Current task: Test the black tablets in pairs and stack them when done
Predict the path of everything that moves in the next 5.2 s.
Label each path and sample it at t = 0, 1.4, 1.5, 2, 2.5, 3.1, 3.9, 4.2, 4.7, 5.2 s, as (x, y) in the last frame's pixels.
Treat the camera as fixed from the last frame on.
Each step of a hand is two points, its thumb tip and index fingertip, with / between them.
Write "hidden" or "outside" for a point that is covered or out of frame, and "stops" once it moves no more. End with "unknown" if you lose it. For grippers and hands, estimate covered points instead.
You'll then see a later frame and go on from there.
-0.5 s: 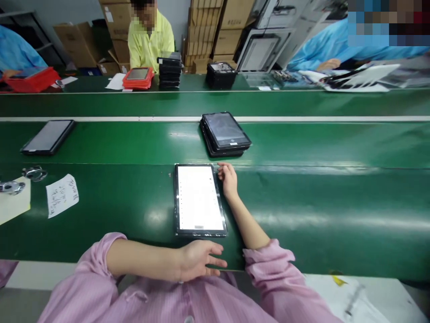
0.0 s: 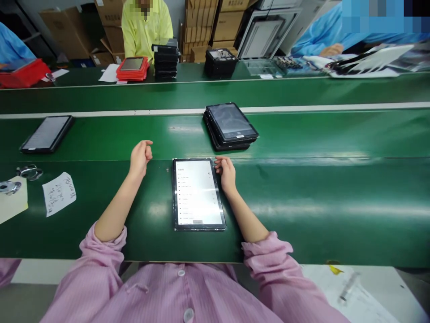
black tablet: (47, 134) (47, 134) (47, 134) (47, 134) (78, 125) (126, 146) (154, 200) (151, 199) (149, 191) (149, 192)
left hand: (147, 140)/(152, 144) (71, 150)/(76, 150) (72, 150)/(74, 150) (56, 150)/(69, 146) (71, 147)/(77, 147) (135, 152)/(133, 150) (156, 249)/(168, 245) (156, 241)/(162, 230) (158, 228)/(158, 212) (126, 168)/(124, 156)

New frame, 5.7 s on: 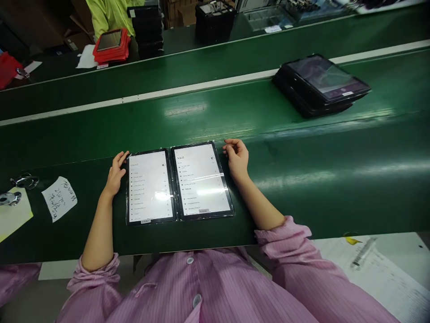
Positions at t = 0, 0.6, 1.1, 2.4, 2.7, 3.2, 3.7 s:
left hand: (126, 168)/(124, 152) (128, 170)/(124, 152) (129, 174)/(125, 153) (134, 184)/(126, 157) (135, 191)/(128, 158) (134, 189)/(126, 157) (135, 180)/(124, 156)
right hand: (227, 145)/(226, 142) (223, 143)/(230, 144) (240, 158)/(217, 161) (203, 180)/(200, 186) (200, 186)/(194, 188) (208, 177)/(198, 180) (201, 178)/(192, 175)

